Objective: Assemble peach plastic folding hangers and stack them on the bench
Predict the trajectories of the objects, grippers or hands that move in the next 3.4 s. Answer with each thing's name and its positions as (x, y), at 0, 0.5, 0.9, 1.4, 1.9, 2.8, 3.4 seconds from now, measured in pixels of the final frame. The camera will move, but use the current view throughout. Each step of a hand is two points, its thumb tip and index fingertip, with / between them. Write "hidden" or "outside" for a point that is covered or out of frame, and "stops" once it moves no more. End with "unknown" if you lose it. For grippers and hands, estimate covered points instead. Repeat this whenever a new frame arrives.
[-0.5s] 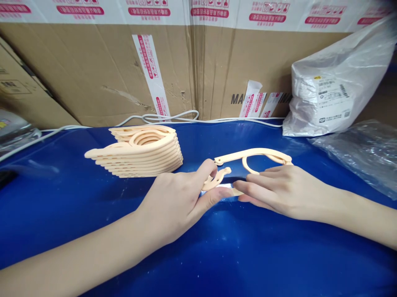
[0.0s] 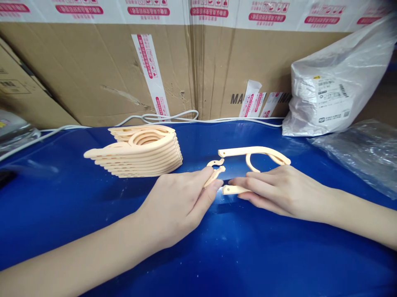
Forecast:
peach folding hanger body: (261, 163) (258, 162) (259, 163) (254, 169) (251, 173) (253, 165) (253, 168)
peach hanger hook connector: (213, 173) (212, 178) (215, 179) (213, 181) (214, 181) (212, 176) (216, 167)
left hand: (218, 180)/(212, 192) (224, 187)/(208, 199) (229, 197)/(216, 201) (229, 203)/(208, 195) (225, 199)/(207, 196) (227, 200)/(210, 203) (217, 206)/(228, 200)
right hand: (244, 196)/(234, 187) (243, 196)/(231, 184) (244, 198)/(233, 184) (242, 199)/(230, 190) (239, 197)/(230, 198) (252, 158)/(247, 163) (250, 160)/(237, 156)

